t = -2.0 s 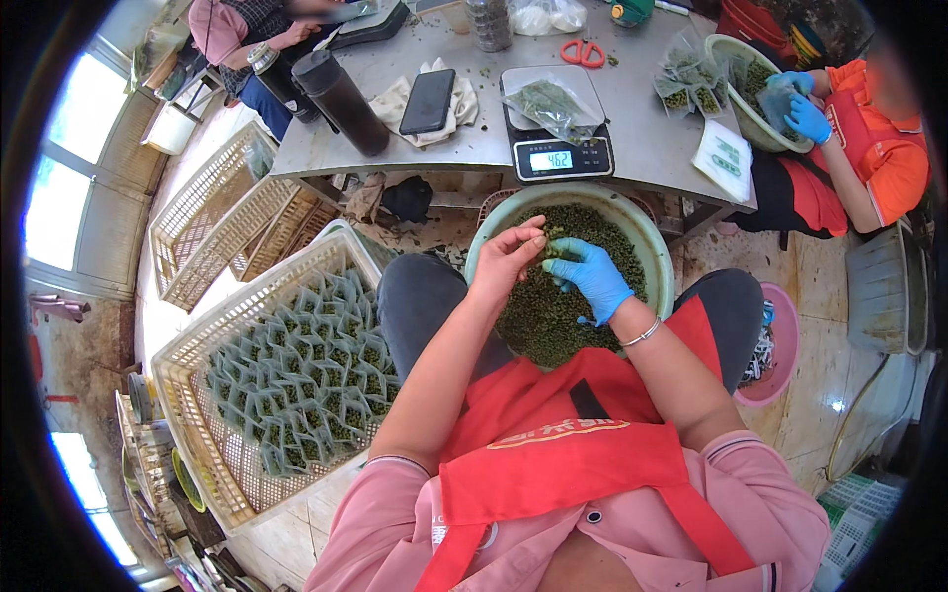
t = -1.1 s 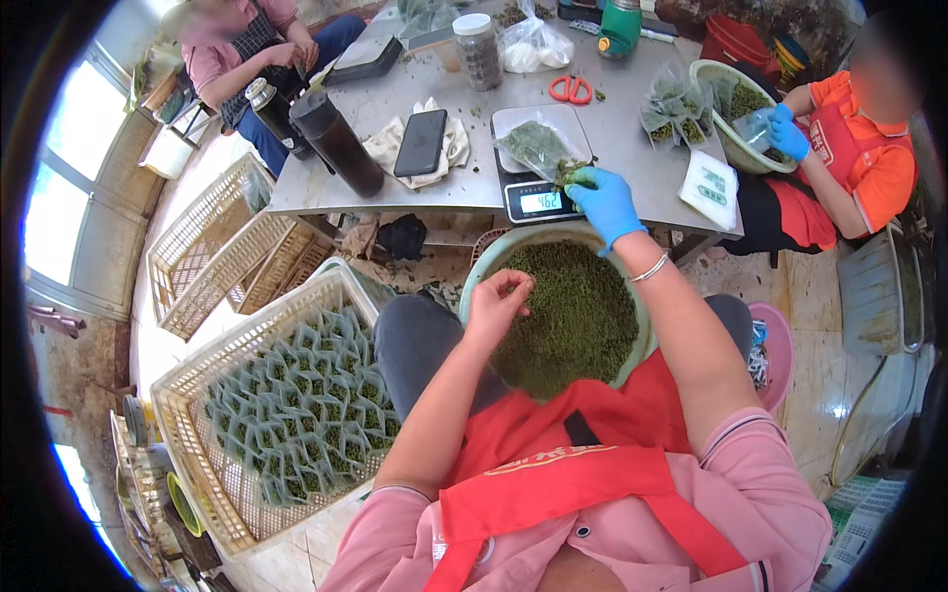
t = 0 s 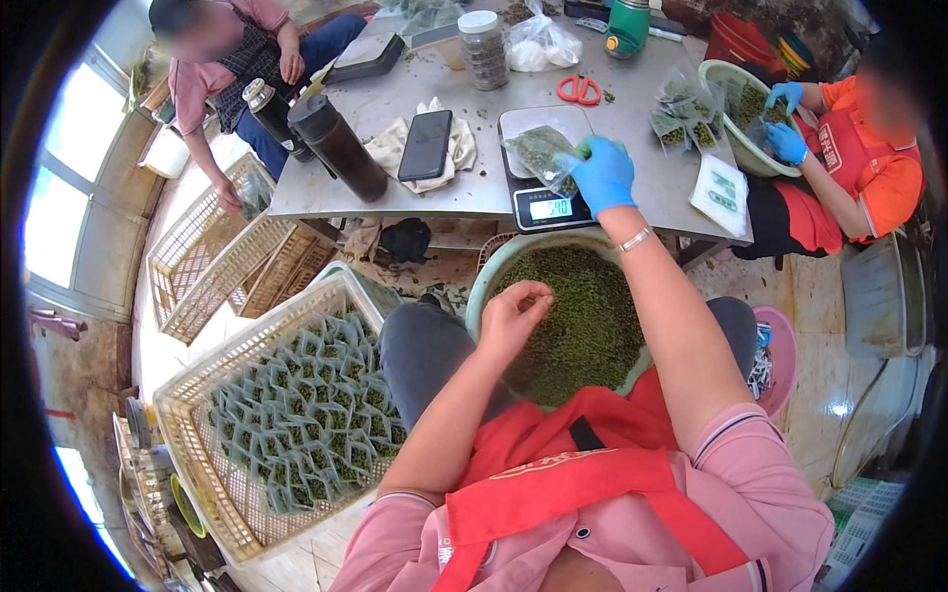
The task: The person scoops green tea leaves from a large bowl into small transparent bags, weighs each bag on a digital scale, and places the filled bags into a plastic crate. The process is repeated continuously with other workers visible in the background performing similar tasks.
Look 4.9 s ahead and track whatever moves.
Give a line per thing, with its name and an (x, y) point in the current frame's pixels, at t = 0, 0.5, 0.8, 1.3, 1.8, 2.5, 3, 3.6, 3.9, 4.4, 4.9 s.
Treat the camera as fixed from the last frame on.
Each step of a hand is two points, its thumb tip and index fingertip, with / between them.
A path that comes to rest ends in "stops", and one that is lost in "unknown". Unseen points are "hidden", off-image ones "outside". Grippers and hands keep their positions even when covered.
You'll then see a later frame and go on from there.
small clear bag of green leaves: (547, 155) (545, 158) (545, 158) (545, 158) (544, 150) (543, 151) (543, 151) (538, 144) (478, 199) (490, 211) (501, 207)
left hand: (546, 300)/(546, 295) (543, 294)/(542, 289) (553, 308)/(553, 306) (548, 306)/(547, 300) (563, 320)/(561, 312) (569, 329)/(560, 322) (562, 327)/(557, 317) (480, 230)/(473, 220) (484, 222)/(462, 204) (500, 231)/(476, 207) (498, 233)/(480, 196)
right hand: (567, 162)/(581, 153) (559, 294)/(552, 287) (566, 304)/(564, 299) (586, 243)/(587, 225) (568, 168)/(587, 132) (583, 175)/(590, 160) (572, 207)/(568, 209) (556, 179)/(553, 165) (507, 216)/(496, 208) (514, 235)/(496, 208) (509, 237)/(493, 216)

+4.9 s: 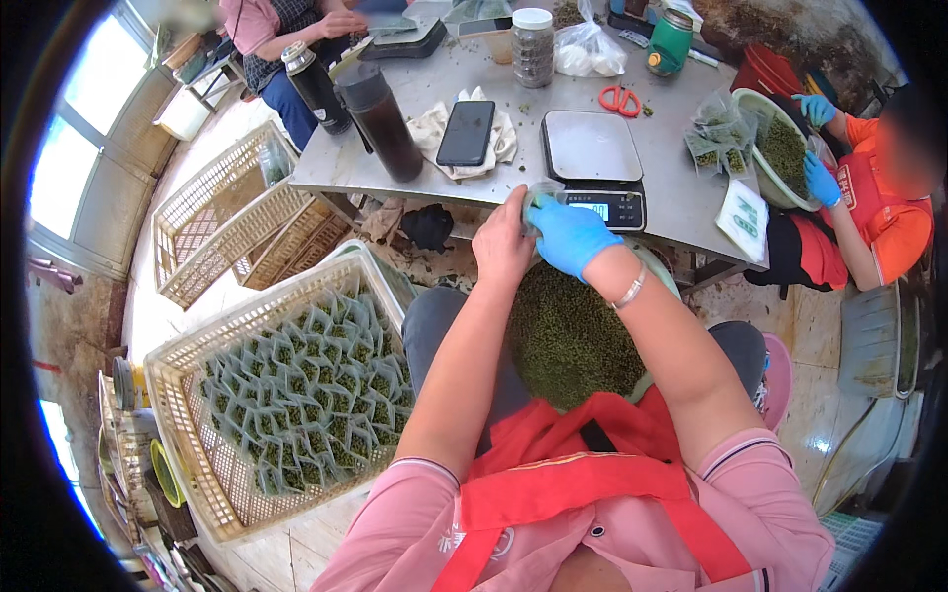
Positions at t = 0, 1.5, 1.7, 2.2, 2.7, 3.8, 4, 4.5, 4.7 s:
small clear bag of green leaves: (542, 203) (484, 210) (347, 284) (200, 459) (206, 450) (579, 331) (576, 330) (572, 340) (573, 347)
small clear bag of green leaves: hidden (646, 124) (583, 149) stops
left hand: (532, 228)/(520, 189) (470, 207)/(471, 202) (332, 298)/(335, 285) (195, 462)/(204, 469) (193, 450)/(190, 452) (556, 333)/(558, 317) (556, 336)/(558, 320) stops
right hand: (544, 234)/(531, 210) (639, 152)/(634, 133) (613, 194)/(607, 168) (586, 293)/(587, 277) (601, 308)/(597, 304) (599, 301)/(589, 291) (588, 300)/(578, 290) (586, 333)/(578, 320) (602, 315)/(590, 302)

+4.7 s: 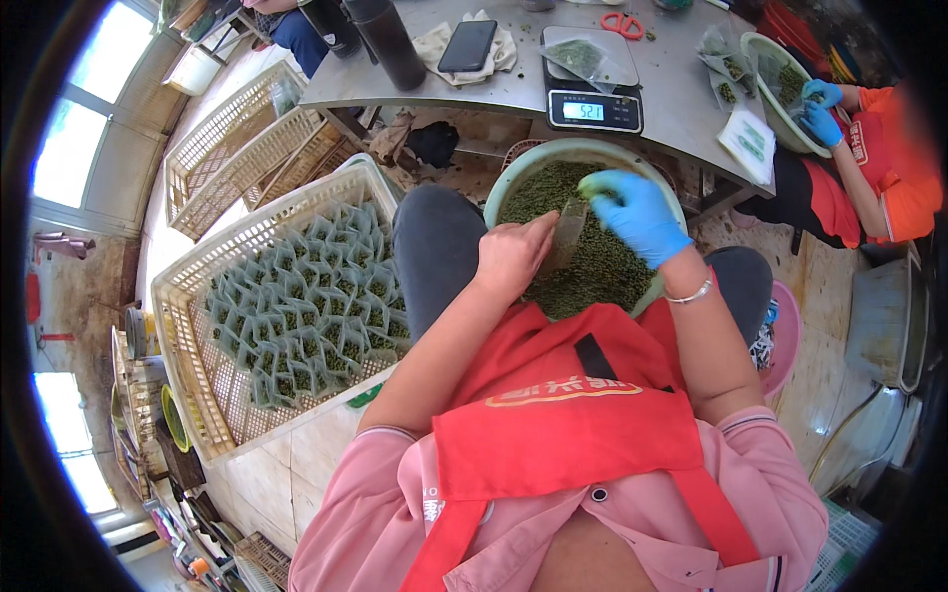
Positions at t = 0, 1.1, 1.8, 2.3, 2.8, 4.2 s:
small clear bag of green leaves: (564, 237) (551, 212) (500, 208) (203, 381) (224, 304) hidden
left hand: (548, 234)/(556, 218) (545, 235)/(537, 204) (492, 216)/(482, 199) (205, 377)/(197, 380) (246, 310)/(229, 301) (571, 210)/(573, 209)
right hand: (595, 206)/(583, 195) (603, 231)/(574, 208) (593, 201)/(578, 177) (601, 239)/(605, 231) (609, 211)/(603, 198) (591, 206)/(584, 189)

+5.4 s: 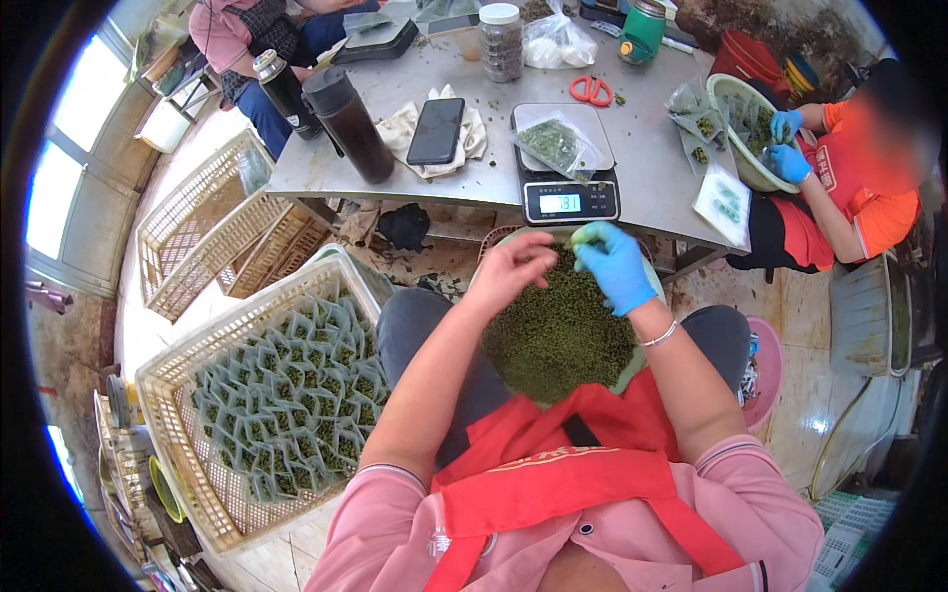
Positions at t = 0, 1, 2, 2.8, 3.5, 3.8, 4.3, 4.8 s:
small clear bag of green leaves: (555, 145) (545, 140) (495, 200) (425, 224) (254, 488) hidden hidden hidden
left hand: (545, 260)/(547, 249) (513, 204)/(494, 183) (508, 219)/(479, 193) (410, 227)/(416, 219) (251, 482)/(243, 484) (256, 477)/(233, 472) (520, 339)/(519, 304) (545, 332)/(543, 316)
right hand: (578, 249)/(576, 241) (560, 175)/(547, 162) (570, 171)/(560, 145) (596, 208)/(590, 178) (556, 297)/(543, 285) (562, 309)/(562, 286) (571, 316)/(569, 312) (589, 187)/(576, 154)

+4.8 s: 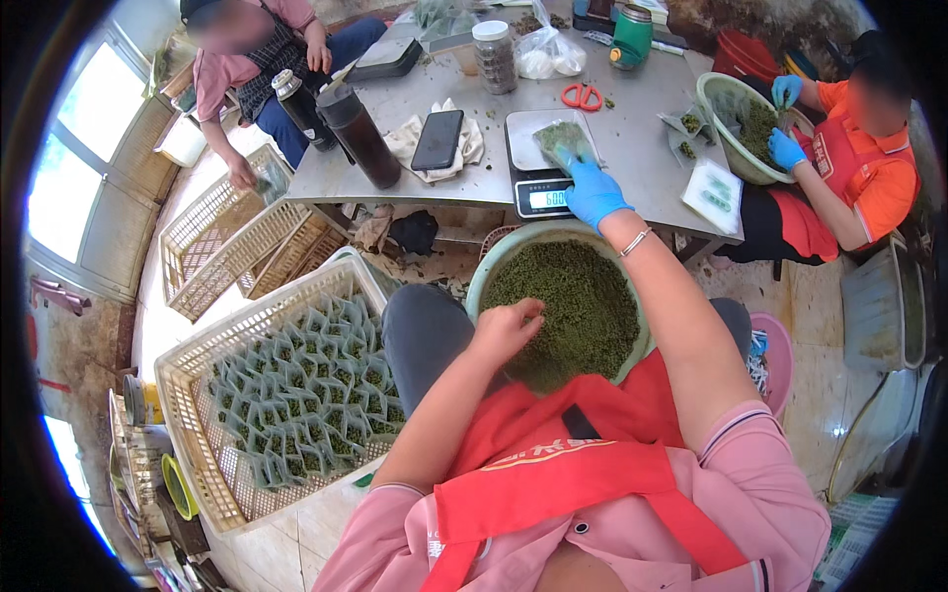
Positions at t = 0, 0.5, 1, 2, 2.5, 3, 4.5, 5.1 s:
clump of green leaves: hidden (583, 200) (590, 188) (599, 190) (596, 173) hidden hidden hidden
left hand: (541, 323)/(539, 309) (543, 304)/(540, 287) (547, 309)/(545, 296) (551, 315)/(549, 306) stops
right hand: (577, 186)/(564, 156) (583, 227)/(585, 219) (602, 184)/(609, 175) (601, 194)/(610, 184) (591, 175)/(601, 150) (576, 146)/(599, 139) (573, 150)/(578, 139) (554, 217)/(556, 207)

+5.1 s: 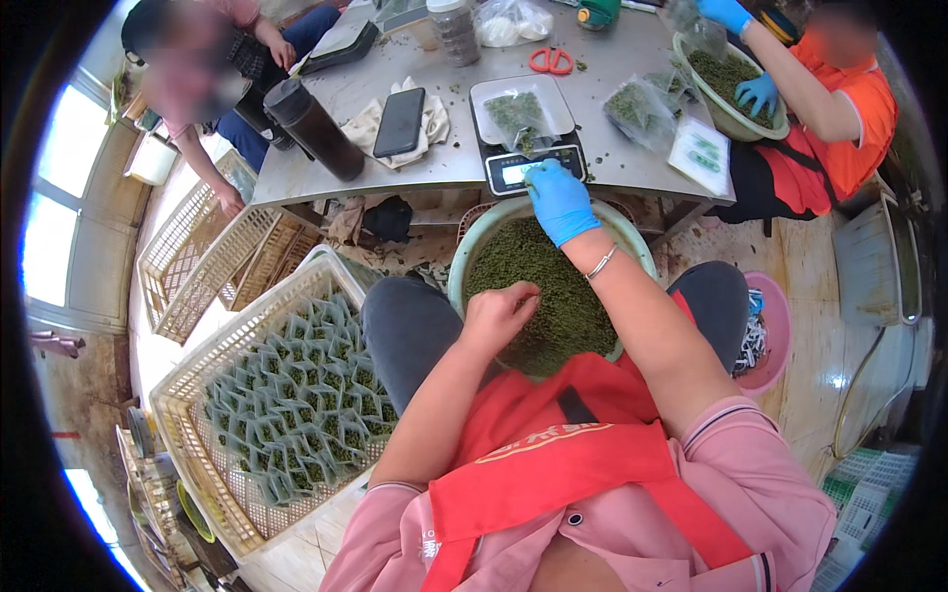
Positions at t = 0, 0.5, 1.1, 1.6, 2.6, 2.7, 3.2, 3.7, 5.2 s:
left hand: (536, 302)/(534, 293) (572, 207)/(564, 190) (454, 232)/(447, 235) (410, 233)/(397, 230) (537, 274)/(536, 261) (532, 273)/(531, 263) (516, 267)/(514, 264) (514, 271)/(512, 271) (510, 184)/(529, 153)
right hand: (531, 190)/(532, 180) (581, 273)/(581, 265) (560, 233)/(556, 224) (545, 315)/(548, 292) (556, 236)/(551, 228) (551, 239)/(546, 229) (560, 188)/(555, 180) (543, 182)/(540, 156) (535, 163)/(532, 170)

